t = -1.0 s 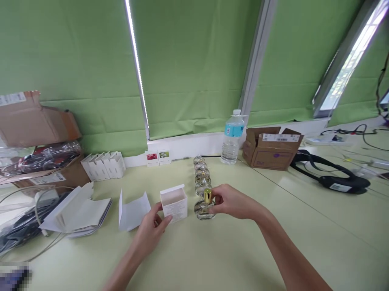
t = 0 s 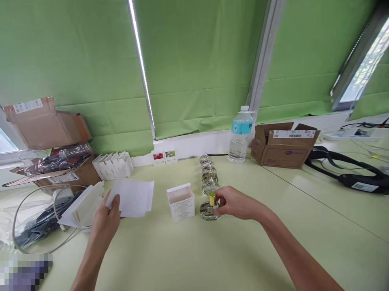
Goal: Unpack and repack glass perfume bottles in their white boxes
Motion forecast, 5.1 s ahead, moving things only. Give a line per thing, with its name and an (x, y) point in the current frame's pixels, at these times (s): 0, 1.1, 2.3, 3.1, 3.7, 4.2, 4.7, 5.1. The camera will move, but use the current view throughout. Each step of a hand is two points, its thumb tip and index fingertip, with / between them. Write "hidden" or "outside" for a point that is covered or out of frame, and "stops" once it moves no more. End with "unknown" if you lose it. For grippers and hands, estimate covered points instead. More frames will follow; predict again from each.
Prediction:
white perfume box with a yellow picture: (181, 203) (181, 203) (181, 203) (188, 219) (188, 219) (190, 220) (190, 218) (183, 214)
white folded card insert: (131, 196) (172, 214) (204, 177) (192, 191) (192, 194) (191, 197) (189, 199) (183, 203)
left hand: (120, 197)/(120, 193) (151, 215)/(159, 194) (175, 213)/(174, 195) (176, 216)/(172, 201) (177, 218)/(173, 201) (178, 219)/(180, 208) (176, 220)/(173, 202) (175, 218)/(170, 199)
right hand: (218, 212)/(223, 209) (191, 214)/(186, 223) (212, 180)/(210, 177) (200, 190)/(198, 188) (204, 191)/(202, 191) (203, 196)/(200, 194) (204, 195)/(199, 195) (196, 208)/(187, 207)

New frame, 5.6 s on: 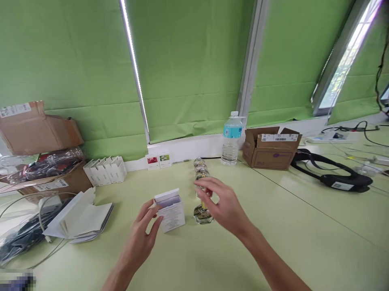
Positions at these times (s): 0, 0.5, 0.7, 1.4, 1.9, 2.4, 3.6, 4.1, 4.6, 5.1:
white perfume box with a yellow picture: (170, 212) (168, 210) (168, 210) (168, 210) (171, 214) (179, 222) (177, 225) (177, 225) (177, 223) (178, 219)
white folded card insert: (168, 202) (166, 199) (165, 199) (166, 200) (169, 203) hidden (171, 218) (171, 219) (172, 220) (174, 214)
round glass perfume bottle with a gold cap: (203, 213) (205, 213) (204, 213) (203, 213) (203, 211) (174, 202) (174, 211) (173, 212) (172, 215) (177, 212)
left hand: (161, 218)/(164, 209) (158, 216)/(160, 205) (158, 216)/(160, 206) (157, 217)/(159, 206) (159, 219)/(163, 211) (164, 225)/(172, 215) (170, 225)/(174, 209) (170, 224)/(175, 208) (171, 225)/(175, 209) (170, 226)/(167, 207)
right hand: (200, 191)/(193, 185) (201, 200)/(207, 211) (202, 200)/(211, 211) (207, 209)/(204, 194) (208, 211)/(210, 211) (187, 204)/(185, 194) (181, 212)/(176, 204) (180, 211)/(173, 204) (180, 213)/(178, 220) (184, 209)/(181, 215)

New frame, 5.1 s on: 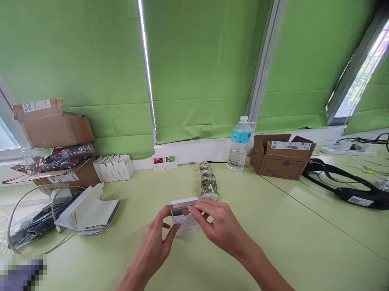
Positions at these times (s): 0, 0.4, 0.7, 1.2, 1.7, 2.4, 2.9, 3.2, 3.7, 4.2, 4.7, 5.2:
white perfume box with a yellow picture: (185, 221) (185, 220) (185, 221) (185, 221) (185, 220) (185, 221) (186, 217) (188, 217) (183, 218) (184, 214) (181, 206) (182, 207)
left hand: (176, 226)/(174, 207) (174, 223)/(177, 208) (173, 226)/(178, 209) (174, 228)/(175, 208) (175, 227)/(177, 209) (176, 220)/(180, 211) (175, 203)/(178, 200) (178, 204)/(181, 201) (176, 204)/(182, 202) (179, 214)/(180, 203) (178, 209)/(177, 197) (175, 212)/(169, 198)
right hand: (192, 211)/(188, 217) (196, 207)/(192, 203) (196, 208)/(185, 198) (196, 208)/(186, 204) (195, 208)/(188, 206) (192, 216)/(183, 202) (195, 205)/(187, 200) (196, 201)/(189, 196) (195, 201)/(188, 198) (194, 212)/(187, 193) (183, 220)/(180, 206) (186, 215)/(183, 199)

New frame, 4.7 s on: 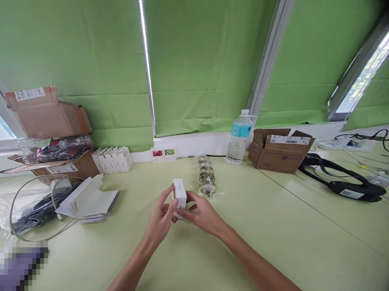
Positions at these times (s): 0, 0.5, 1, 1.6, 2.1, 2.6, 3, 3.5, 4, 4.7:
white perfume box with a yellow picture: (179, 196) (181, 197) (180, 197) (179, 198) (165, 177) (157, 160) stops
white perfume box: (127, 159) (127, 159) (127, 159) (127, 159) (127, 159) (127, 159) (127, 159) (126, 158) (137, 158) (178, 189)
left hand: (176, 199)/(175, 188) (174, 202)/(167, 189) (174, 206)/(173, 198) (172, 209)/(173, 201) (167, 202)/(168, 202) (168, 203)/(172, 205) (167, 201)/(172, 204) unknown
right hand: (181, 209)/(179, 196) (184, 205)/(181, 190) (192, 201)/(190, 185) (186, 196)/(175, 181) (168, 175)/(164, 167) (161, 158)/(157, 152) (159, 157)/(155, 150) (117, 170)/(118, 162) (126, 168)/(125, 168) (161, 205)/(159, 196)

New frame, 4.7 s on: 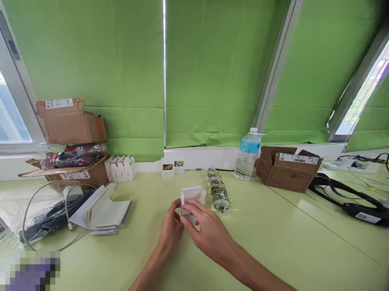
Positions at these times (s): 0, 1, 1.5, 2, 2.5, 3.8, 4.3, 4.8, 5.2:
white perfume box: (193, 202) (194, 200) (194, 200) (194, 200) (194, 200) (194, 200) (194, 200) (193, 212) (205, 225)
white folded card insert: (101, 209) (104, 205) (99, 199) (103, 202) (157, 216) (184, 226) (192, 220) (212, 193) (211, 192)
left hand: (188, 214)/(187, 202) (119, 201)/(120, 196) (99, 208)/(100, 204) (100, 200)/(102, 194) (140, 207)/(140, 217) (180, 223)/(178, 212) (180, 221)/(178, 211) (193, 205)/(191, 193) (201, 216)/(196, 203)
right hand: (185, 218)/(179, 208) (193, 253)/(197, 266) (191, 254)/(194, 264) (191, 250)/(194, 263) (195, 234)/(182, 223) (204, 224)/(193, 218) (209, 214)/(202, 213) (230, 193)/(222, 190) (231, 194)/(222, 186)

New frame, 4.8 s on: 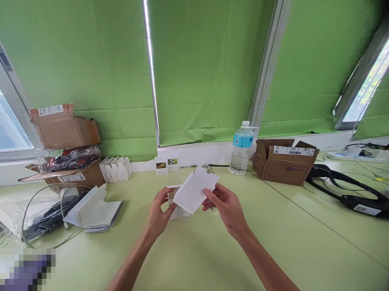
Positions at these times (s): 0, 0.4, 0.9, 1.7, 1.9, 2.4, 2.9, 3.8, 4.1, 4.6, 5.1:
white perfume box: (178, 209) (187, 222) (188, 222) (189, 222) (189, 222) (189, 223) (188, 220) (172, 205) (173, 205) (167, 198) (166, 195)
white folded card insert: (194, 190) (194, 189) (192, 193) (192, 200) (191, 199) (188, 201) (187, 209) (171, 195) (172, 196) (166, 188) (165, 187)
left hand: (176, 203)/(175, 191) (181, 213)/(178, 200) (181, 215)/(175, 203) (180, 219)/(177, 209) (181, 218)/(177, 207) (180, 216)/(175, 196) (179, 216)/(180, 204) (165, 205)/(166, 201) (167, 205)/(160, 187) (165, 201)/(157, 187) (166, 206)/(160, 192)
right hand: (207, 190)/(203, 187) (207, 191)/(202, 184) (204, 194)/(200, 187) (207, 196)/(203, 191) (205, 193)/(201, 192) (200, 195)/(199, 199) (198, 211)/(196, 216) (213, 194)/(207, 189) (224, 192)/(219, 187) (217, 201)/(212, 191) (216, 201)/(213, 195)

